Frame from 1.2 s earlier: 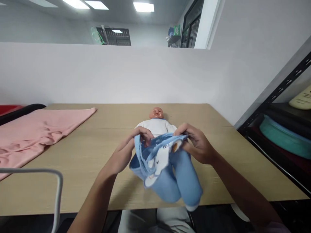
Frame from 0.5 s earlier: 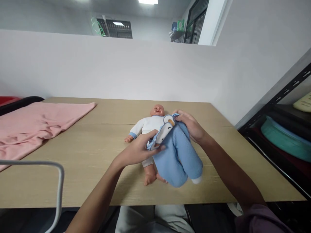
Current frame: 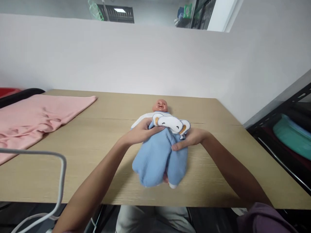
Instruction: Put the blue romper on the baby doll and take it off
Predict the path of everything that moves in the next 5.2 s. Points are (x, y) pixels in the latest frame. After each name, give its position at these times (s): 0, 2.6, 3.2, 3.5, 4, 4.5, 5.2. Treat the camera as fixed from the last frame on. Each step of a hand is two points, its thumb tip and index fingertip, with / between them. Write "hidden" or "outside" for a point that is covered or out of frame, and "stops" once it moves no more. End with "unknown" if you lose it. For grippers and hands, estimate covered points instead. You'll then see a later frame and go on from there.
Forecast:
blue romper: (163, 149) (169, 134) (164, 179) (163, 183) (163, 187) (162, 187) (163, 180)
left hand: (167, 130)/(168, 127) (164, 138)/(166, 127) (148, 171)/(145, 163) (147, 173)/(143, 166) (146, 177)/(144, 169) (145, 178)/(145, 163) (145, 175)/(146, 161)
right hand: (173, 150)/(161, 138) (165, 136)/(162, 129) (154, 172)/(152, 172) unknown

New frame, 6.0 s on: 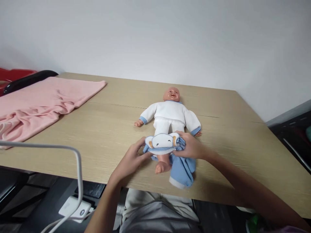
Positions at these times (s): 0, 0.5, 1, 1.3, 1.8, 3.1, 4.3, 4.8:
blue romper: (173, 157) (178, 157) (181, 154) (180, 155) (183, 154) (178, 152) (175, 145) (177, 146)
left hand: (154, 151)/(156, 144) (154, 144)/(154, 146) (167, 128)/(166, 122) (187, 147)/(179, 140) (177, 154)/(178, 148) (182, 143)/(186, 144) (168, 147)/(168, 145) (175, 147)/(174, 147)
right hand: (171, 152)/(172, 145) (183, 147)/(177, 137) (194, 144)/(184, 135) (190, 143)/(181, 135) (196, 148)/(188, 144) (195, 154)/(181, 146) (191, 154)/(177, 146) (189, 151)/(186, 145)

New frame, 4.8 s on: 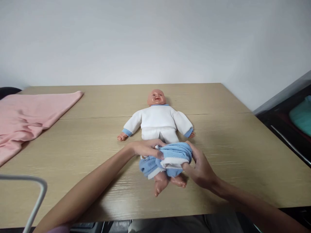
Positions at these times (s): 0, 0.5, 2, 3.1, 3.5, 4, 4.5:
blue romper: (168, 159) (173, 173) (175, 175) (175, 167) (169, 164) (167, 159) (168, 158)
left hand: (165, 162)/(165, 160) (176, 167)/(175, 167) (173, 177)/(181, 155) (171, 174)/(174, 152) (146, 171)/(146, 163) (151, 155)/(152, 151) (148, 156)/(151, 150)
right hand: (182, 162)/(178, 155) (182, 181)/(182, 174) (191, 180)/(193, 166) unknown

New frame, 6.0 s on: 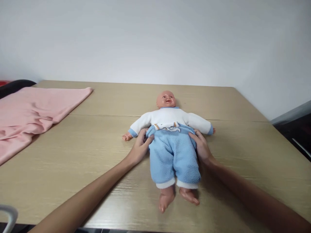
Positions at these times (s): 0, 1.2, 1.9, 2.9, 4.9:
blue romper: (173, 152) (171, 152) (170, 152) (168, 146) (172, 149)
left hand: (155, 134)/(153, 135) (153, 133)/(153, 133) (152, 132)/(151, 133) (152, 133)/(154, 134) (157, 135)/(158, 128)
right hand: (187, 132)/(189, 134) (190, 131)/(183, 129) (188, 133)/(183, 131) (189, 139)/(185, 136) (192, 135)/(187, 132)

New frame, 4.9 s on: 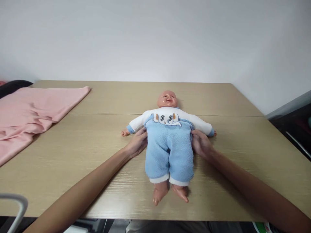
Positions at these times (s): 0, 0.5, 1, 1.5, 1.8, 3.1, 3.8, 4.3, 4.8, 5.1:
left hand: (155, 131)/(155, 125) (154, 129)/(154, 122) (149, 128)/(151, 128) (146, 126)/(148, 127) (145, 122)/(145, 125) (146, 122)/(145, 128) (145, 122)/(145, 126) (144, 121)/(145, 125) (143, 122)/(145, 124) (143, 124)/(145, 125)

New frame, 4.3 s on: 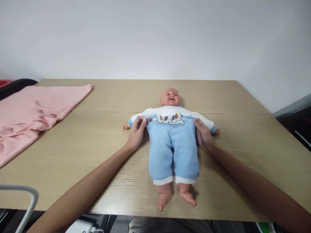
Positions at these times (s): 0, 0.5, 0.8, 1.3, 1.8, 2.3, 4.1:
left hand: (147, 119)/(148, 123) (147, 120)/(148, 122) (146, 122)/(148, 123) (146, 126)/(148, 126) (139, 130)/(141, 127) (140, 119)/(142, 122) (160, 106)/(160, 109)
right hand: (194, 119)/(192, 122) (179, 114)/(178, 110) (145, 113)/(139, 112) (145, 115)/(138, 113) (153, 113)/(143, 114) (152, 116)/(158, 120) (165, 104)/(171, 109)

